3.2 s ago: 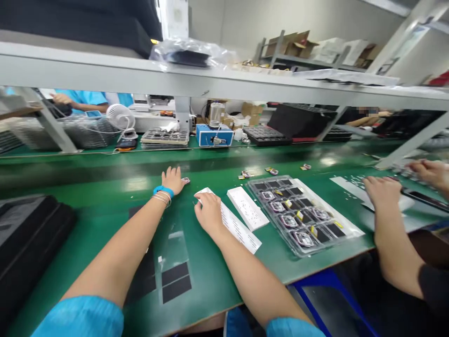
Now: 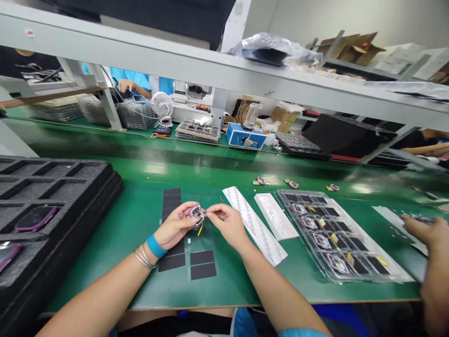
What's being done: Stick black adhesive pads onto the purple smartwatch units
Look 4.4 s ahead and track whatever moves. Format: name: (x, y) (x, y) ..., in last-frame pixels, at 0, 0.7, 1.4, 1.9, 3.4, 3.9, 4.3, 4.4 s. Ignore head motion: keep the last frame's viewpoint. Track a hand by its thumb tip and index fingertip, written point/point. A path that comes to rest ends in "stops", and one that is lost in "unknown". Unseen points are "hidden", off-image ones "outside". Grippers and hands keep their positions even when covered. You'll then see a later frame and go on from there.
purple smartwatch unit: (197, 214) (198, 215) (193, 211) (203, 226) (202, 240) (195, 223) stops
black adhesive pad: (210, 256) (210, 256) (210, 256) (210, 256) (210, 250) (202, 218) hidden hidden
left hand: (197, 219)/(197, 205) (201, 223)/(199, 206) (193, 214)/(194, 202) (204, 228)/(208, 216) (207, 235)/(209, 229) (202, 220)/(202, 216) stops
right hand: (211, 210)/(210, 210) (207, 216)/(203, 219) (204, 221)/(204, 213) (207, 218)/(203, 208) (215, 252)/(211, 256) (204, 220)/(211, 219) (199, 224)/(202, 219) (198, 224)/(201, 221)

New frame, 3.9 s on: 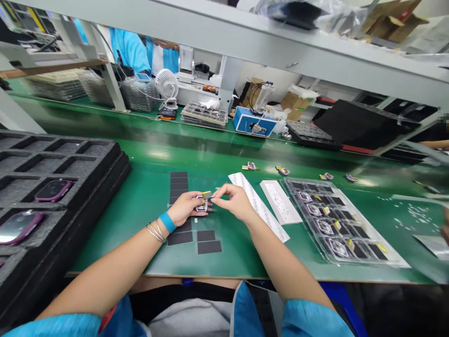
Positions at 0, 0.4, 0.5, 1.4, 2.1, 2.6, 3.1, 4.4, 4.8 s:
purple smartwatch unit: (202, 205) (200, 204) (200, 204) (200, 205) (205, 205) (203, 201) (205, 201) (194, 190) outside
left hand: (210, 202)/(210, 198) (211, 201)/(210, 199) (211, 201)/(210, 200) (210, 202)/(209, 199) (210, 206)/(213, 199) (204, 199)/(209, 192) (211, 204)/(212, 197) (203, 195)/(199, 182) (35, 244)/outside
right hand: (213, 201)/(219, 201) (207, 206)/(210, 202) (206, 206)/(208, 203) (205, 207)/(204, 206) (211, 197)/(211, 197) (207, 204)/(202, 204) (205, 208)/(203, 192) (214, 196)/(213, 185) (209, 199)/(209, 190)

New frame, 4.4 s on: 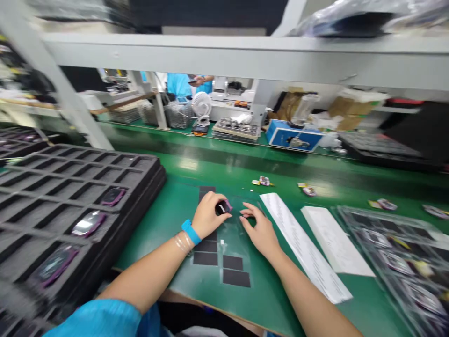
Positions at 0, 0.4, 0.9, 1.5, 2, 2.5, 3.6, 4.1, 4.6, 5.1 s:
purple smartwatch unit: (222, 208) (68, 244) hidden hidden hidden hidden hidden hidden hidden hidden
purple smartwatch unit: (265, 181) (265, 181) (265, 181) (254, 176) (237, 220) (237, 221) (240, 219) (237, 223) (236, 223) (236, 218)
left hand: (232, 214)/(228, 200) (96, 245)/(79, 222) unknown
right hand: (243, 217)/(242, 204) (238, 220)/(238, 209) (265, 189)/(263, 183) (249, 178)/(253, 175) (240, 222)/(243, 216) (239, 228)/(236, 226) (318, 206)/(312, 204) (240, 223)/(242, 223) (241, 225)/(240, 228) (234, 229)/(237, 216)

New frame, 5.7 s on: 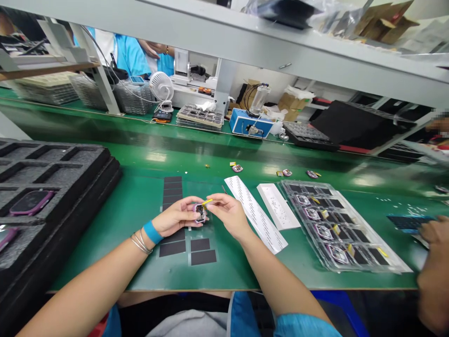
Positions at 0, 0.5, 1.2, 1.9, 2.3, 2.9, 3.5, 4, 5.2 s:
purple smartwatch unit: (200, 213) (196, 216) (197, 229) (192, 212) (191, 212) (192, 212) (198, 212) (194, 208) (192, 199)
black adhesive pad: (207, 243) (207, 243) (206, 238) (200, 207) hidden hidden hidden hidden hidden
left hand: (201, 215)/(204, 203) (203, 213)/(204, 210) (204, 226)/(208, 222) (200, 208)/(198, 204) (202, 206)/(198, 206) (200, 206)/(198, 205) (202, 211)/(203, 206) (195, 208)/(201, 199) (197, 204)/(199, 190)
right hand: (208, 207)/(207, 198) (212, 201)/(210, 195) (209, 238)/(209, 241) (203, 208)/(209, 206) (196, 213)/(204, 210) (198, 213)/(200, 214) (204, 201)/(203, 202) (198, 211)/(192, 210) (213, 194)/(215, 185)

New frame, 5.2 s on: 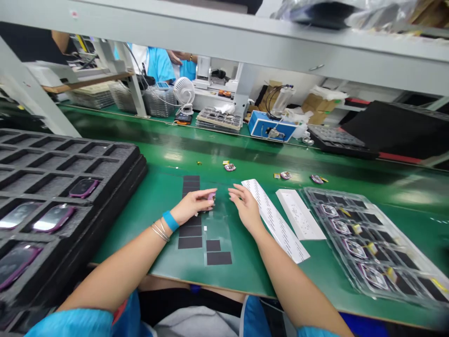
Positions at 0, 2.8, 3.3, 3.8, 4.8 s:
purple smartwatch unit: (229, 167) (233, 200) (234, 201) (230, 201) (214, 201)
right hand: (232, 195)/(233, 186) (224, 205)/(228, 190) (225, 206)/(229, 190) (226, 206)/(228, 192) (218, 208)/(217, 209)

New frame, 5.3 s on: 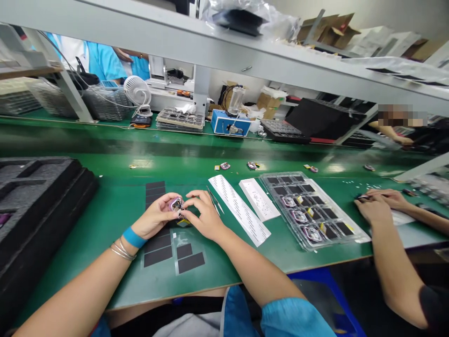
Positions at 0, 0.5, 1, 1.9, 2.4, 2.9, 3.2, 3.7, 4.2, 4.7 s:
purple smartwatch unit: (175, 205) (175, 203) (177, 208) (178, 206) (176, 204) (181, 209) (170, 201) (182, 217) (177, 217) (178, 237)
left hand: (179, 214)/(180, 198) (178, 209)/(180, 195) (178, 213)/(177, 196) (182, 215)/(176, 199) (180, 210)/(177, 197) (182, 216)/(184, 203) (171, 204)/(171, 192) (182, 215)/(186, 205) (183, 214)/(184, 211) (185, 234)/(190, 231)
right hand: (182, 211)/(182, 209) (196, 199)/(194, 201) (254, 179)/(251, 179) (188, 207)/(184, 212) (186, 207)/(183, 210) (183, 209)/(183, 200) (180, 214)/(181, 205) (187, 207)/(182, 200) (192, 202)/(188, 196) (189, 247)/(186, 245)

